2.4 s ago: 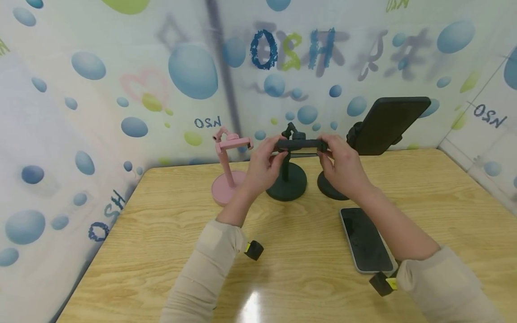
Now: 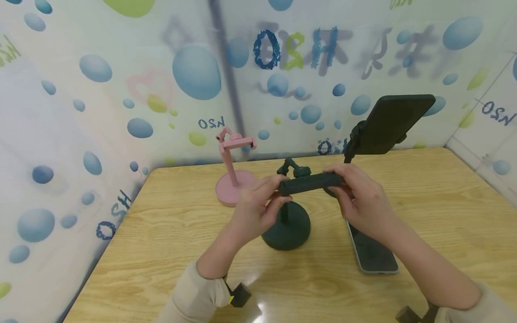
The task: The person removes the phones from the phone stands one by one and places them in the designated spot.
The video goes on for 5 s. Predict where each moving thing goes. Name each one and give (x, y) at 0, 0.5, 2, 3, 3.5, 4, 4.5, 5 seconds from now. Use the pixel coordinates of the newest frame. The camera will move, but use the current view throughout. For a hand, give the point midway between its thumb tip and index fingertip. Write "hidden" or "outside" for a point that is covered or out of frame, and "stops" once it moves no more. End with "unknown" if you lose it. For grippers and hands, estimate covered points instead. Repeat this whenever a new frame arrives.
left hand: (287, 190) (287, 189) (278, 175) (296, 182) stops
right hand: (323, 178) (322, 177) (312, 178) (287, 179) stops

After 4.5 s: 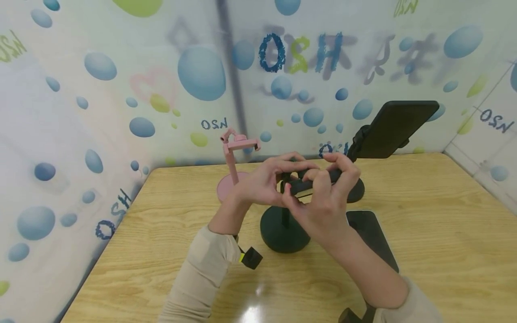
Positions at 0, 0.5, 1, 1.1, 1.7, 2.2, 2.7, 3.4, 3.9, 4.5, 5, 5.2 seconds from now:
black smartphone: (310, 185) (311, 185) (311, 185) (311, 185) (312, 186) (308, 192) (308, 194) (308, 195) (309, 194) (308, 196) (302, 202) (305, 205)
right hand: (294, 181) (295, 181) (295, 182) (295, 182) (297, 183) (295, 192) (293, 193) (293, 193) (294, 193) (293, 196) (290, 202) (292, 202)

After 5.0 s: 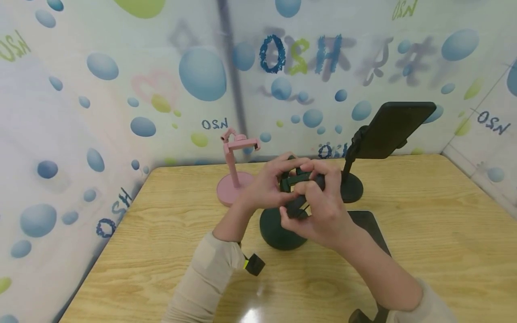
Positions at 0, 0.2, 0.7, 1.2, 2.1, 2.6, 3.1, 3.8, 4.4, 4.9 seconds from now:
dark green phone stand: (279, 214) (281, 213) (284, 214) (285, 214) (287, 213) (289, 211) (292, 194) (288, 173) stops
black smartphone: (301, 200) (304, 203) (313, 207) (323, 208) (353, 225) (391, 244) (412, 250) (414, 247) (411, 246) (410, 245)
left hand: (304, 178) (305, 178) (306, 177) (306, 174) (304, 175) (308, 177) (311, 166) (301, 141) (303, 137) (303, 133)
right hand: (289, 200) (291, 200) (298, 204) (307, 207) (341, 205) (367, 211) (384, 217) (387, 216) (385, 214) (382, 216)

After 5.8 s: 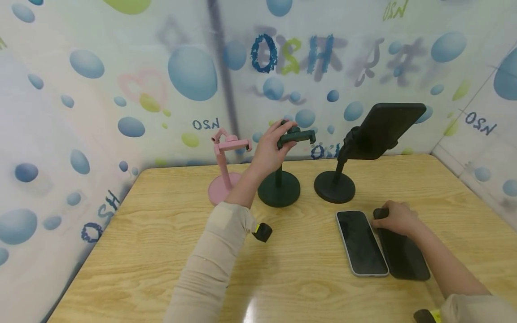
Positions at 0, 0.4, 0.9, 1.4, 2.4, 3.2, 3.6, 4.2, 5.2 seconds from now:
black smartphone with thick case: (384, 130) (384, 130) (384, 130) (384, 130) (384, 130) (384, 131) (387, 137) (386, 147) (380, 156)
left hand: (293, 133) (293, 133) (292, 132) (293, 132) (279, 167) (345, 142) (350, 147) (351, 153) (343, 159)
right hand: (374, 217) (374, 217) (373, 218) (373, 218) (377, 191) (385, 141) (386, 146) (388, 157) (384, 165)

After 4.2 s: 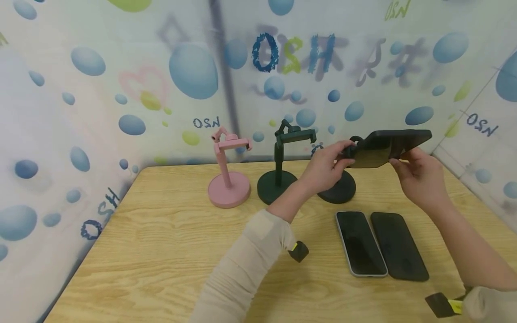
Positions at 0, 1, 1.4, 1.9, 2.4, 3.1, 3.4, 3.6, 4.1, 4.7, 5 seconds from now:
black phone stand: (342, 178) (340, 178) (340, 178) (328, 183) (304, 203) (284, 214) (279, 218) (278, 220) stops
black smartphone with thick case: (386, 147) (380, 157) (376, 157) (369, 157) (350, 161) (319, 174) (315, 177) (313, 179) (312, 182) (314, 186) (314, 187)
left hand: (351, 153) (343, 159) (339, 161) (330, 161) (311, 173) (285, 186) (279, 190) (279, 192) (279, 197) (280, 202) (279, 202)
right hand: (388, 158) (383, 166) (379, 164) (372, 166) (353, 175) (324, 185) (319, 189) (319, 190) (317, 193) (318, 196) (317, 197)

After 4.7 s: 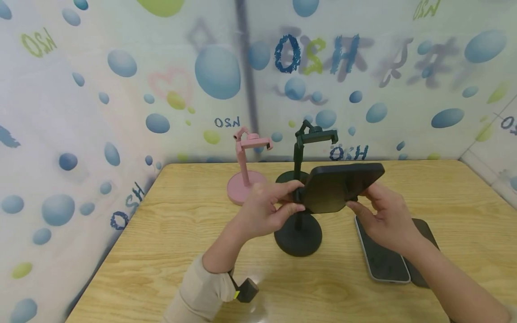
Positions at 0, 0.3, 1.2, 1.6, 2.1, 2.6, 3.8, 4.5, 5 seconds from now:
left hand: (301, 200) (301, 200) (300, 201) (300, 196) (312, 189) (311, 194) (306, 195) (307, 191) (306, 188)
right hand: (340, 196) (340, 197) (340, 197) (350, 187) (316, 187) (314, 172) (312, 176) (310, 180) (309, 183)

